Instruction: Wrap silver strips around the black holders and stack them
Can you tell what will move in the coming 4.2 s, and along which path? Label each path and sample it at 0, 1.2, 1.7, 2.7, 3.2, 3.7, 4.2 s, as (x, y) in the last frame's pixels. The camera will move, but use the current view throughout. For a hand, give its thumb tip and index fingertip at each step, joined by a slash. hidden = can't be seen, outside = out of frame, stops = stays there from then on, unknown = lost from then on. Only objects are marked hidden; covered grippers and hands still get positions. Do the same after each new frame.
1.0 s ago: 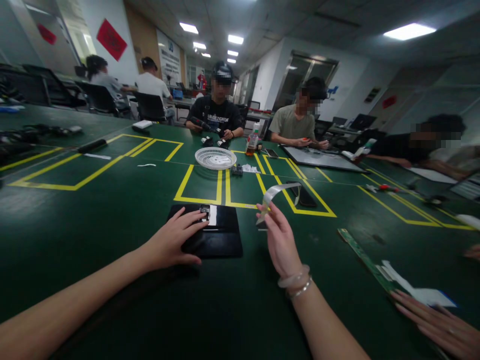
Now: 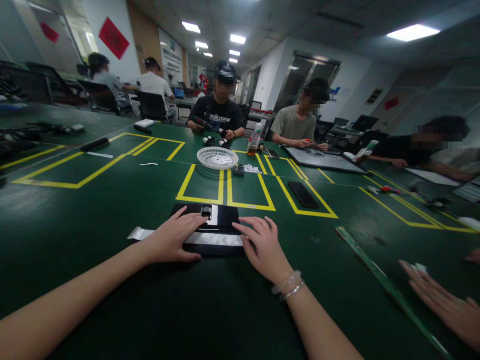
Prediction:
black flat holder plate: (205, 230) hidden (51, 194) (52, 203) (66, 196) (76, 191) (210, 231)
silver flexible strip: (192, 238) hidden (65, 198) (194, 239) (269, 204) (275, 213) (278, 208)
right hand: (246, 237)/(233, 225) (248, 234)/(239, 227) (248, 235)/(238, 226) (227, 262)/(226, 255) (273, 212)/(270, 210) (279, 213)/(277, 210) (278, 211)/(275, 210)

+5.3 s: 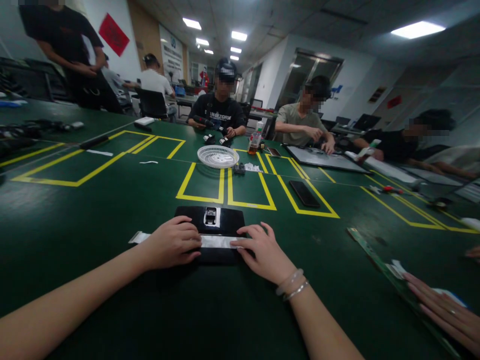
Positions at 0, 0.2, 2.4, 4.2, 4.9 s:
black flat holder plate: (209, 233) (209, 233) (57, 197) (124, 182) (212, 235)
silver flexible strip: (197, 241) (197, 241) (110, 196) (277, 208) (273, 200)
left hand: (195, 251)/(202, 250) (196, 251)/(202, 249) (123, 201)/(126, 195) (131, 198)/(133, 192) (196, 259)/(212, 230)
right hand: (241, 249)/(231, 245) (240, 249)/(231, 245) (243, 239)/(235, 233) (279, 212)/(275, 211) (272, 212)/(273, 204)

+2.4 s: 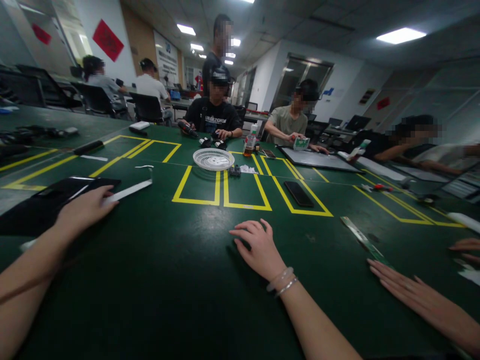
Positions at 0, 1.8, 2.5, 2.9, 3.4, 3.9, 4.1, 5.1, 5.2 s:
black flat holder plate: (51, 204) (119, 186) (207, 236) (204, 233) (204, 233) (204, 233) (204, 233) (81, 192) (61, 195)
silver flexible strip: (105, 201) (271, 208) (267, 200) (204, 188) (193, 239) (190, 241) (190, 241) (88, 197) (69, 199)
left hand: (119, 206)/(122, 200) (127, 202)/(129, 197) (193, 262)/(208, 232) (194, 256)/(202, 248) (193, 253)/(193, 251) (194, 250)/(196, 249) (197, 256)/(207, 233) (102, 195)/(93, 188) (89, 194)/(70, 193)
right hand: (238, 240)/(230, 234) (273, 212)/(269, 211) (266, 212)/(267, 204) (239, 239)/(226, 232) (240, 248)/(228, 247) (236, 249)/(227, 248) (237, 245)/(227, 239) (241, 239)/(232, 232) (241, 239)/(232, 233)

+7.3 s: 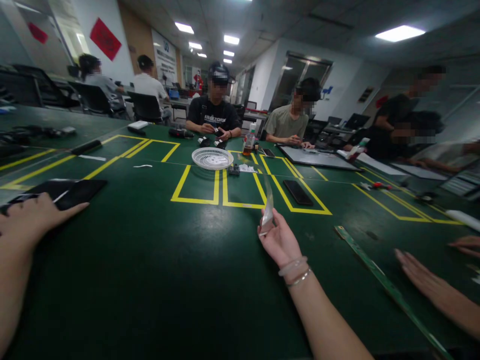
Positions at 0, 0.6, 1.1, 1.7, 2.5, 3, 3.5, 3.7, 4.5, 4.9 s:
black flat holder plate: (49, 200) (174, 206) (201, 231) (198, 229) (196, 229) (141, 186) (60, 195) (59, 195) (58, 205) (58, 205)
silver flexible strip: (269, 205) (271, 207) (270, 194) (188, 238) (188, 239) (138, 200) (70, 200) (73, 202) (157, 215) (185, 238)
left hand: (89, 205)/(75, 212) (176, 227)/(174, 199) (193, 258)/(205, 221) (190, 250)/(202, 245) (195, 254)/(205, 220) (150, 205)/(141, 181) (95, 198)/(72, 217) (95, 197)/(66, 210) (159, 219)/(166, 200) (185, 244)/(197, 227)
right hand: (270, 209)/(269, 208) (272, 207)/(271, 207) (262, 212)/(265, 201) (237, 245)/(221, 240) (235, 240)/(225, 224) (239, 237)/(232, 221) (244, 234)/(239, 224) (244, 233)/(239, 224) (232, 246)/(225, 231) (224, 264)/(222, 251)

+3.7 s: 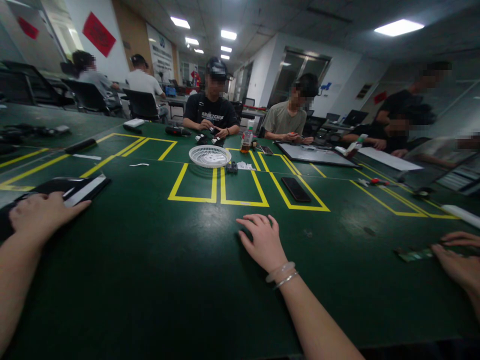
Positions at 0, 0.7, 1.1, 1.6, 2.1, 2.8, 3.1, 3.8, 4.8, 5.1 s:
black flat holder plate: (53, 195) (49, 206) (49, 206) (44, 206) (49, 201) (202, 236) (200, 236) (195, 234) (172, 211) (123, 192)
silver flexible strip: (67, 202) (154, 214) (182, 237) (219, 186) (264, 205) (265, 198) (260, 187) (185, 243) (162, 221) (126, 197)
left hand: (90, 197)/(61, 210) (156, 218)/(163, 199) (182, 243)/(194, 225) (111, 198)/(107, 194) (94, 203)/(81, 208) (192, 264)/(205, 230) (194, 263)/(208, 232) (192, 257)/(195, 253) (177, 235)/(180, 208) (138, 200)/(128, 193)
right hand: (242, 231)/(237, 222) (230, 244)/(223, 229) (222, 262)/(220, 249) (257, 211)/(256, 204) (266, 206)/(262, 206) (266, 206)/(265, 199) (256, 211)/(255, 198) (231, 247)/(217, 242) (242, 229)/(234, 221) (240, 230)/(233, 224)

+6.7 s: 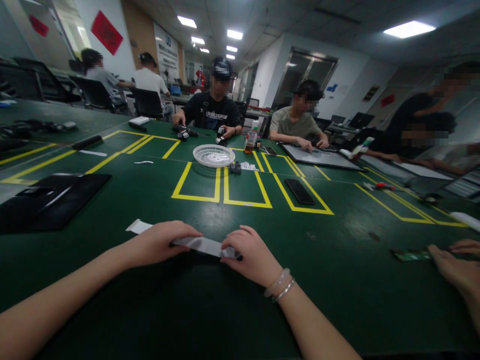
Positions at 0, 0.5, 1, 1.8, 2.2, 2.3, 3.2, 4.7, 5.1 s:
black flat holder plate: (49, 201) (47, 201) (74, 194) (200, 230) (198, 227) (198, 227) (176, 209) (44, 202) (44, 202)
silver flexible strip: (187, 241) (249, 182) (266, 208) (268, 194) (188, 222) (187, 236) (164, 219) (94, 196) (186, 234)
left hand: (188, 245)/(201, 236) (105, 193)/(88, 187) (101, 198)/(101, 202) (187, 252)/(204, 219) (185, 246)/(199, 239) (187, 246)/(194, 242) (175, 230)/(180, 206) (108, 199)/(115, 202) (184, 236)/(194, 226)
right hand: (223, 261)/(221, 250) (267, 208)/(265, 203) (268, 211)/(261, 209) (262, 211)/(264, 199) (238, 241)/(221, 233) (238, 245)/(220, 239) (239, 236)/(229, 225) (237, 239)/(227, 228) (224, 256)/(222, 247)

